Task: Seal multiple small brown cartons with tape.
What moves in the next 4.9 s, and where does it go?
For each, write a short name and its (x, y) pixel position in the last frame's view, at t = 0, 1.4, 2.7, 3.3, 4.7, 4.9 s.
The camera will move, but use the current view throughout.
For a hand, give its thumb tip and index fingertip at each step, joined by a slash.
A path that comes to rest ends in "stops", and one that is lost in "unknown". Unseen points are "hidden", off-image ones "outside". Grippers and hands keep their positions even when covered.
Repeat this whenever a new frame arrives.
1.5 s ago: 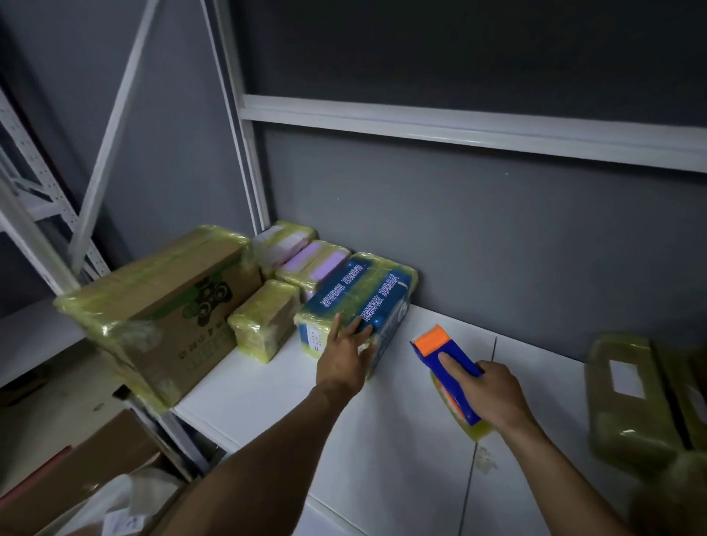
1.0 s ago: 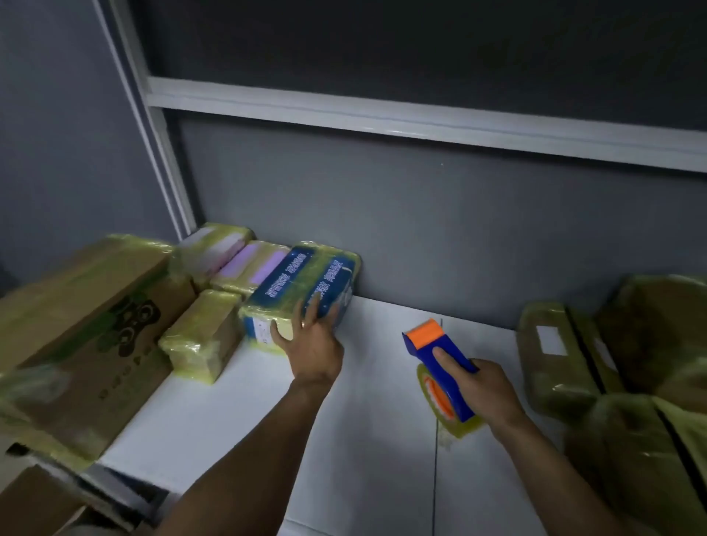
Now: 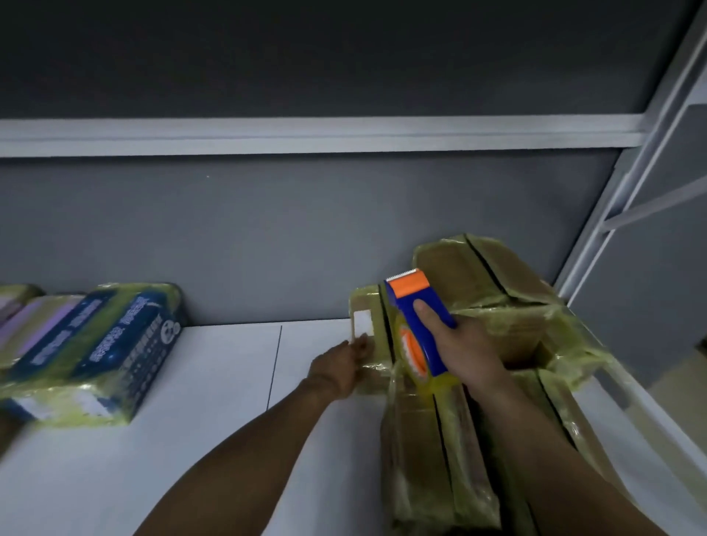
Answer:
blue and orange tape dispenser: (421, 326) (391, 332) (350, 344) (244, 422) (248, 457) (231, 459)
small brown carton with two white labels: (376, 335) (324, 361) (308, 407) (243, 480) (238, 506) (238, 506)
left hand: (369, 367)/(369, 333) (381, 394)/(370, 379) (306, 444)/(271, 398) outside/(191, 460) (175, 460)/(188, 452) (153, 458)/(165, 459)
right hand: (422, 300)/(424, 343) (381, 314)/(401, 348) (340, 333)/(368, 358) (233, 403)/(269, 425) (224, 452)/(255, 434) (204, 459)/(242, 441)

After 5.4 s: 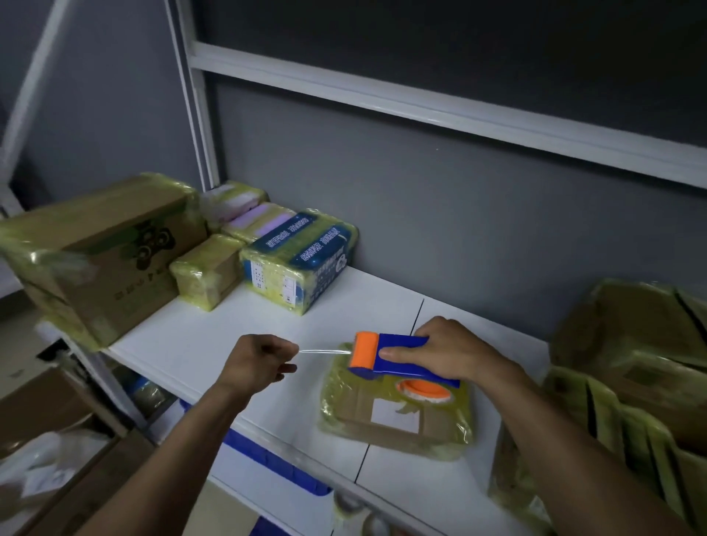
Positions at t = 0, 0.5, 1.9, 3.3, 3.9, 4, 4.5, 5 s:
blue and orange tape dispenser: (405, 365) (400, 372) (400, 369) (405, 375) (421, 379) (419, 383) (408, 385) (390, 383)
small brown carton with two white labels: (395, 407) (395, 407) (397, 405) (392, 405) (375, 398) (376, 398) (368, 396) (353, 389)
left hand: (295, 350)/(296, 354) (300, 365)/(299, 370) (340, 368)/(344, 383) (350, 426)/(352, 358) (324, 394)/(343, 343) (327, 394)/(346, 342) (344, 403)/(354, 349) (339, 405)/(350, 348)
right hand: (380, 353)/(416, 365) (364, 365)/(408, 350) (394, 346)/(410, 357) (411, 352)/(420, 370) (423, 350)/(435, 375) (417, 353)/(430, 378) (408, 353)/(422, 384) (392, 354)/(410, 385)

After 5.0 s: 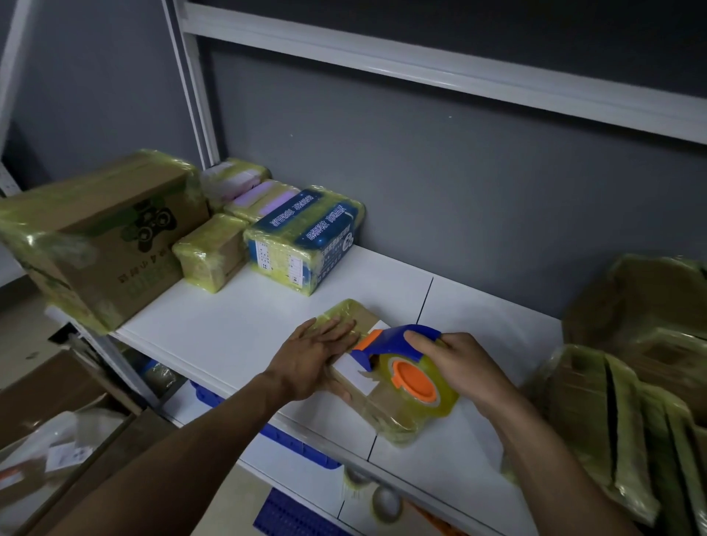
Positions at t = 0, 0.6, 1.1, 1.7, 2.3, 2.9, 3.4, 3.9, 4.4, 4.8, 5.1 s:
blue and orange tape dispenser: (403, 364) (424, 376) (426, 378) (437, 393) (436, 396) (456, 415) (453, 414) (465, 426) (466, 433) (449, 430) (448, 426)
small brown carton with two white labels: (365, 370) (368, 367) (364, 366) (365, 368) (365, 366) (371, 364) (372, 357) (378, 348) (382, 340) (381, 333) (382, 327)
left hand: (350, 386)/(360, 328) (352, 387)/(356, 321) (377, 415)/(371, 341) (373, 417)/(370, 342) (392, 432)/(389, 353) (406, 454)/(390, 349) (411, 434)/(399, 357) (400, 418)/(397, 348) (395, 409)/(414, 359) (395, 401)/(405, 353) (390, 392)/(404, 348)
right hand: (405, 335)/(424, 366) (423, 346)/(431, 373) (424, 345)/(424, 367) (437, 360)/(437, 376) (442, 363)/(439, 381) (457, 388)/(459, 410) (456, 386)/(466, 420) (466, 401)/(482, 441) (481, 410)/(480, 440) (446, 402)/(453, 439) (443, 401)/(459, 439)

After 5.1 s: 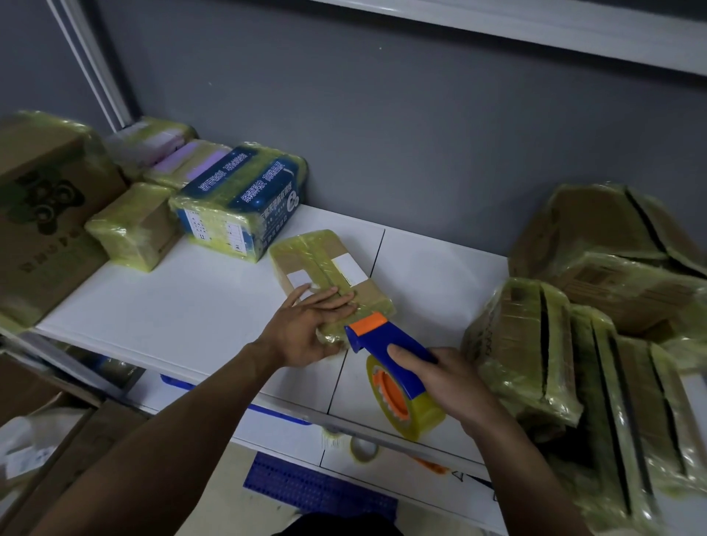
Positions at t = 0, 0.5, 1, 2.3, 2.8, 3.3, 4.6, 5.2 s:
blue and orange tape dispenser: (394, 370) (414, 396) (411, 405) (389, 369) (405, 374) (426, 382) (398, 366) (383, 371)
left hand: (343, 347)/(354, 302) (339, 340)/(353, 295) (345, 346)/(353, 296) (348, 322)/(359, 295) (366, 330)/(355, 295) (335, 347)/(342, 310) (349, 330)/(359, 320) (304, 336)/(314, 339)
right hand: (388, 347)/(406, 380) (413, 371)/(429, 409) (415, 383)/(412, 407) (368, 345)/(392, 364) (385, 349)/(406, 368) (417, 360)/(422, 377) (395, 373)/(408, 374) (370, 373)/(399, 377)

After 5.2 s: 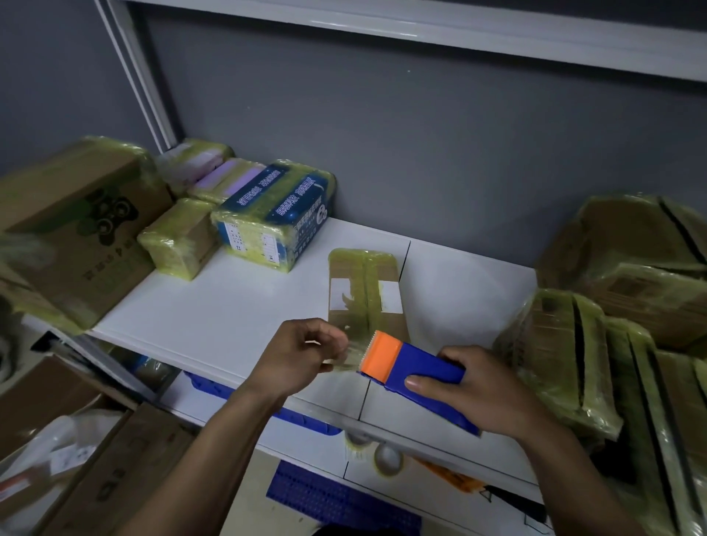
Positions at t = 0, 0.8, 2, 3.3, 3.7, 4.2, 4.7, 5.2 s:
blue and orange tape dispenser: (418, 377) (390, 361) (393, 352) (420, 356) (416, 355) (409, 354) (397, 348) (425, 359)
left hand: (340, 342)/(350, 345) (300, 343)/(299, 349) (330, 354)/(335, 336) (330, 347)/(342, 333) (330, 355)/(351, 333) (343, 345)/(349, 330) (336, 346)/(342, 329) (339, 340)/(347, 333)
right hand: (406, 378)/(432, 384) (369, 362)/(407, 350) (365, 355)/(408, 332) (394, 357)/(434, 336) (390, 357)/(429, 338) (382, 355)/(423, 347) (371, 346)/(410, 335) (396, 355)/(434, 346)

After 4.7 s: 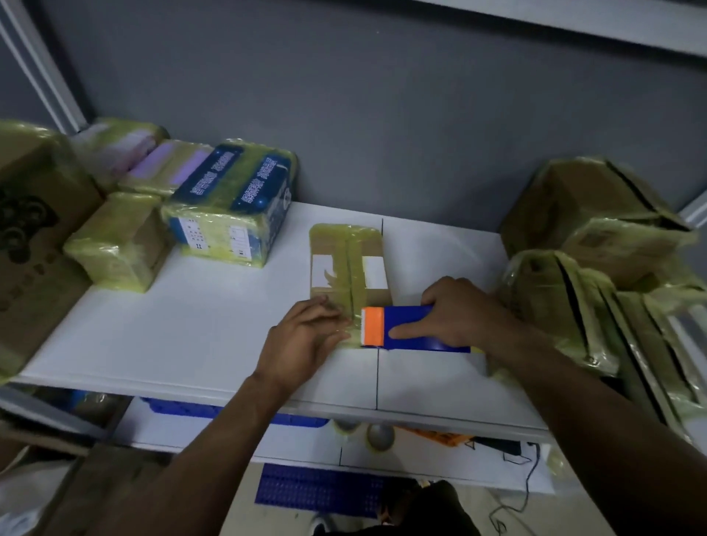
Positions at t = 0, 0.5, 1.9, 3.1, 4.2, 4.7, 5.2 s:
blue and orange tape dispenser: (411, 329) (443, 336) (461, 372) (531, 412) (559, 427) (610, 423) (537, 393)
small brown carton with two white labels: (349, 281) (365, 285) (384, 310) (457, 353) (526, 433) (514, 407) (446, 390)
left hand: (344, 339)/(346, 320) (346, 332)/(351, 323) (374, 363)/(390, 344) (413, 396)/(416, 381) (477, 443)/(474, 421) (496, 430)/(465, 391) (393, 409)/(386, 364)
right hand: (386, 332)/(418, 314) (415, 338)/(447, 322) (433, 373)/(475, 374) (524, 418)/(550, 408) (544, 422)/(572, 410) (602, 409)/(624, 432) (535, 377)/(551, 406)

